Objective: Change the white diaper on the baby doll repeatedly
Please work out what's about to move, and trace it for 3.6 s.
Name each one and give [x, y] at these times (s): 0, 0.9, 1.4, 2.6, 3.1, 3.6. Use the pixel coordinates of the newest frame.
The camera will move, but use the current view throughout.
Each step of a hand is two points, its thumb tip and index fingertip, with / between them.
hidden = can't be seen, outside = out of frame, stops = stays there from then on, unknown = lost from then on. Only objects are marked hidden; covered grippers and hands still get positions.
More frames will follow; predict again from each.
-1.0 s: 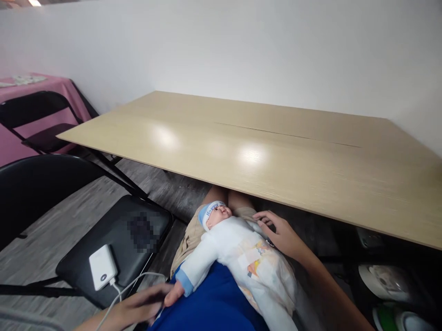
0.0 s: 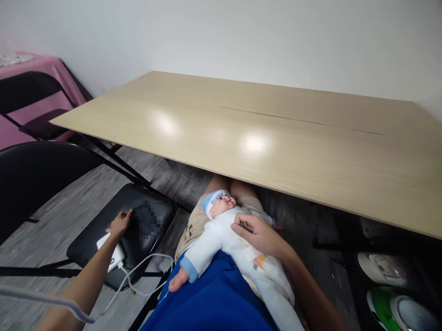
left hand: [132, 208]/[131, 215] [136, 206]/[131, 215] [144, 211]/[131, 217] unknown

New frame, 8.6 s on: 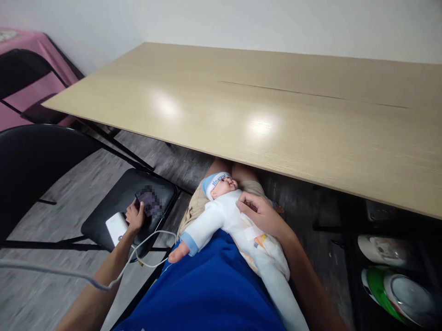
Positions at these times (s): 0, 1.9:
left hand: [142, 202]/[135, 199] [154, 204]/[137, 200]

